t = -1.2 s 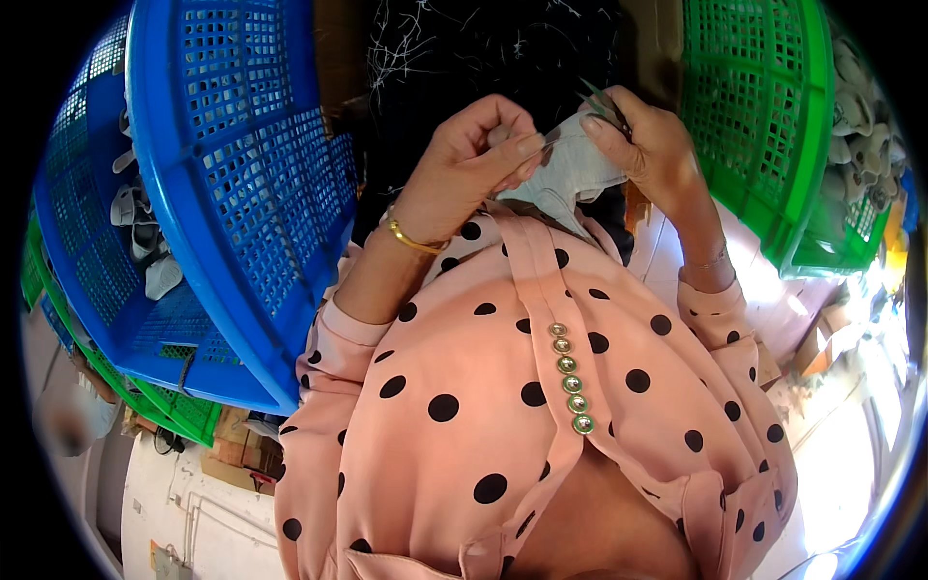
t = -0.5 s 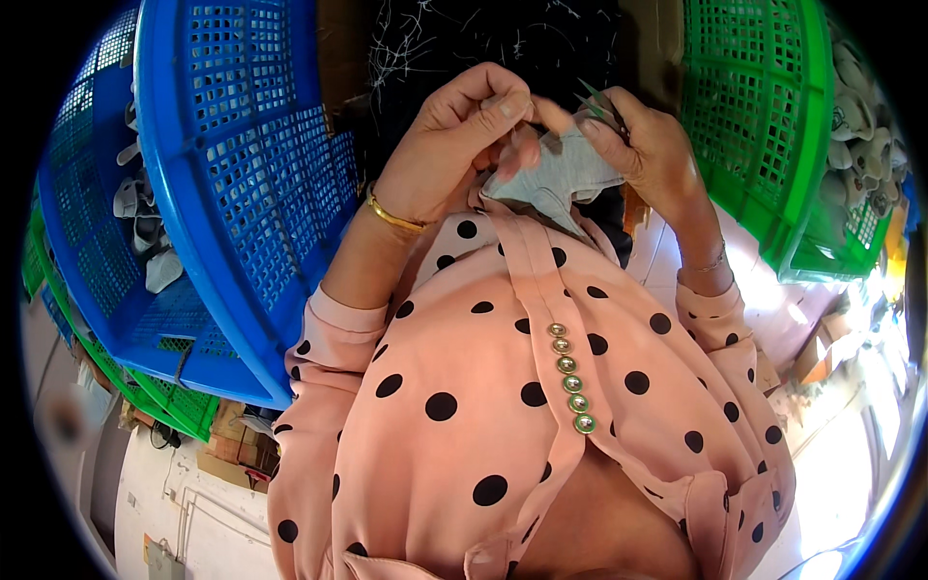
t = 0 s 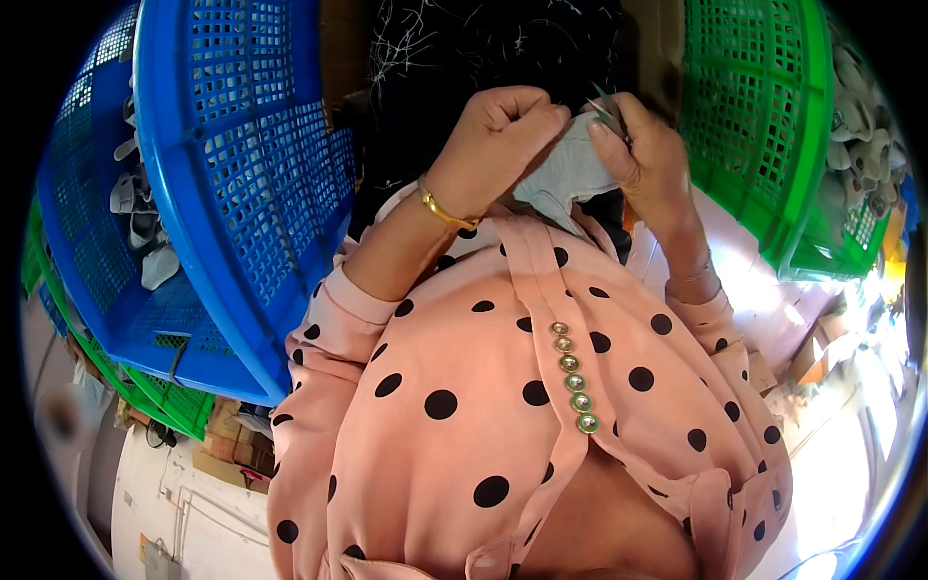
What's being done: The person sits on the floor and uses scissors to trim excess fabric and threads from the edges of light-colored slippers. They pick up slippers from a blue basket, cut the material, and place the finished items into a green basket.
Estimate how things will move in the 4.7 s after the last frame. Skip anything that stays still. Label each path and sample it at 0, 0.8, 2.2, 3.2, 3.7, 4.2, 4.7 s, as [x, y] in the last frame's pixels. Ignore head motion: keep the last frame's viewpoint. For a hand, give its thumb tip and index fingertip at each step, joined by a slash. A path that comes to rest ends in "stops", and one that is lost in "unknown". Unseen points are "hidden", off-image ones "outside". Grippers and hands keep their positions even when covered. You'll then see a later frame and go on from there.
light gray slipper with strap: [566, 171] [573, 185] [548, 211] [559, 189] [555, 190] [535, 171] [538, 174]
small metal thread scissors: [609, 113] [594, 141] [604, 88] [632, 129] [620, 121] [619, 91] [606, 125]
left hand: [571, 113]/[539, 148] [578, 109]/[552, 148] [550, 167]/[540, 156] [557, 100]/[554, 96] [560, 107]/[563, 110] [472, 65]/[471, 49] [537, 117]/[533, 137]
right hand: [579, 129]/[604, 118] [595, 162]/[640, 153] [562, 97]/[563, 128] [615, 139]/[664, 145] [616, 134]/[669, 144] [589, 96]/[590, 122] [583, 148]/[627, 129]

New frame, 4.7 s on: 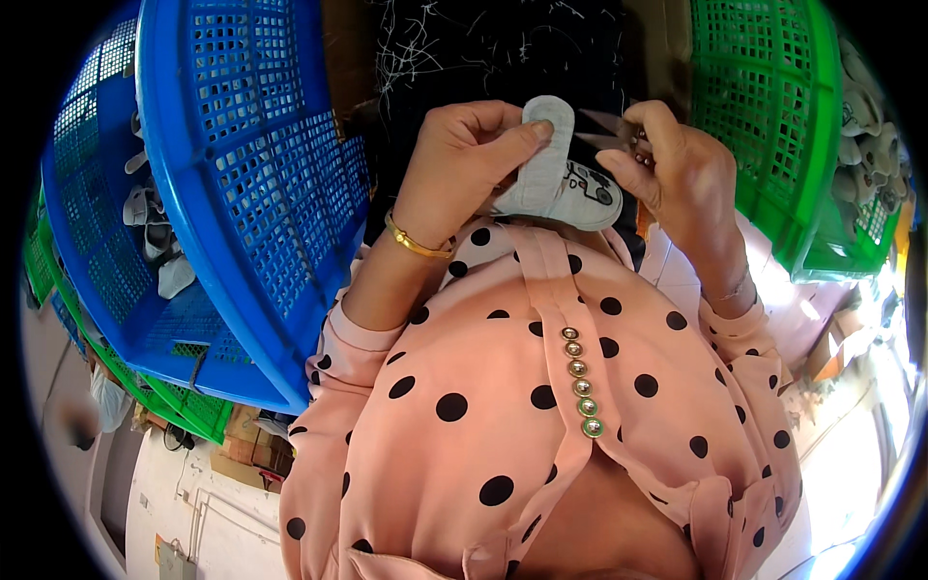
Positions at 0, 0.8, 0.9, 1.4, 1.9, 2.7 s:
small metal thread scissors: [616, 133] [601, 139] [600, 140] [608, 102] [598, 145] [589, 145]
left hand: [548, 128]/[544, 147] [540, 129]/[541, 145] [540, 131]/[541, 146] [532, 135]/[541, 147] stops
right hand: [595, 157]/[637, 136] [597, 152]/[640, 144] [596, 154]/[639, 145] [587, 128]/[608, 130] [595, 164]/[646, 157] [593, 166]/[638, 159]

